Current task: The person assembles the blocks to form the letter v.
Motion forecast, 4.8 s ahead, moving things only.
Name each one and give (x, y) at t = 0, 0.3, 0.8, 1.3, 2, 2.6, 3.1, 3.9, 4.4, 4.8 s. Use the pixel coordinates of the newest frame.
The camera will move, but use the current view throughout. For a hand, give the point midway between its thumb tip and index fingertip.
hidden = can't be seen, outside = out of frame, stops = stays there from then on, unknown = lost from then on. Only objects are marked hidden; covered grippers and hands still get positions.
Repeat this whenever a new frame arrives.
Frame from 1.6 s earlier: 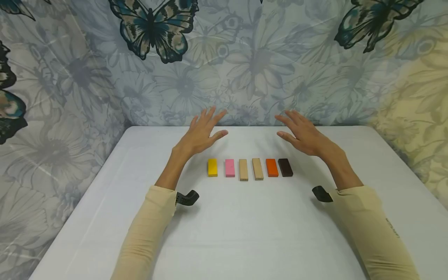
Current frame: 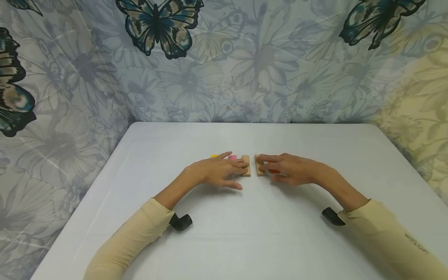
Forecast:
right hand: (272, 175) (272, 174) (271, 174) (269, 175) (269, 175) (271, 176) (270, 175) (278, 167) (283, 167) (283, 167)

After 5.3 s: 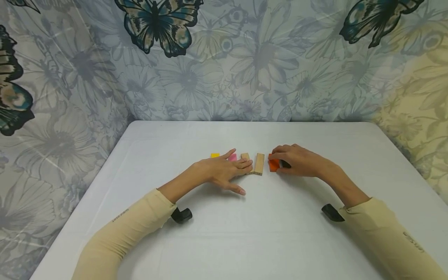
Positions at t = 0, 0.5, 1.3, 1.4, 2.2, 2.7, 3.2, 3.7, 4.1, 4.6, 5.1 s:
orange block: (274, 164) (271, 150) (263, 146) stops
right hand: (280, 166) (277, 154) (268, 149) (269, 150) (269, 151) (270, 151) (271, 152) (274, 149) (282, 152) (290, 157) (293, 164)

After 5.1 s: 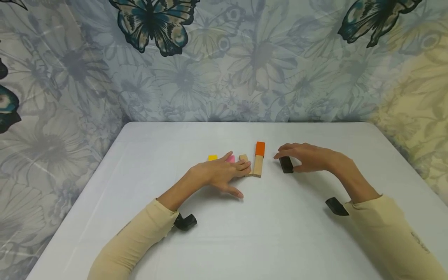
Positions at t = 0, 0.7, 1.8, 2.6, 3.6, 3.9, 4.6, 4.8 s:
dark brown block: (286, 164) (287, 164) (270, 139) (263, 136) stops
right hand: (293, 166) (292, 167) (277, 143) (272, 136) (268, 142) stops

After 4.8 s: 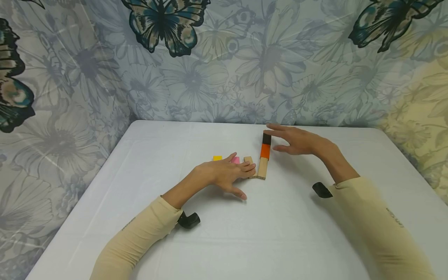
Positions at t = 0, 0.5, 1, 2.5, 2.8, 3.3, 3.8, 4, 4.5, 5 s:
pink block: (237, 161) (237, 161) (237, 161) (237, 161) (237, 161) (236, 166) (237, 153) (244, 145) (246, 149) (247, 150)
right hand: (276, 142) (279, 151) (279, 154) stops

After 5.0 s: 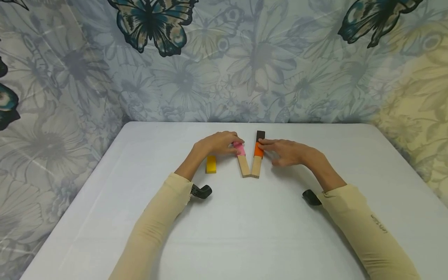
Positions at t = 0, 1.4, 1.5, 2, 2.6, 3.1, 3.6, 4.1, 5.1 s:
yellow block: (211, 164) (211, 164) (211, 164) (211, 164) (211, 164) (209, 164) (210, 163) (225, 141) (234, 136)
left hand: (248, 149) (248, 152) (248, 152) (248, 146) (224, 156) (220, 165) (221, 162) (235, 142) (241, 136)

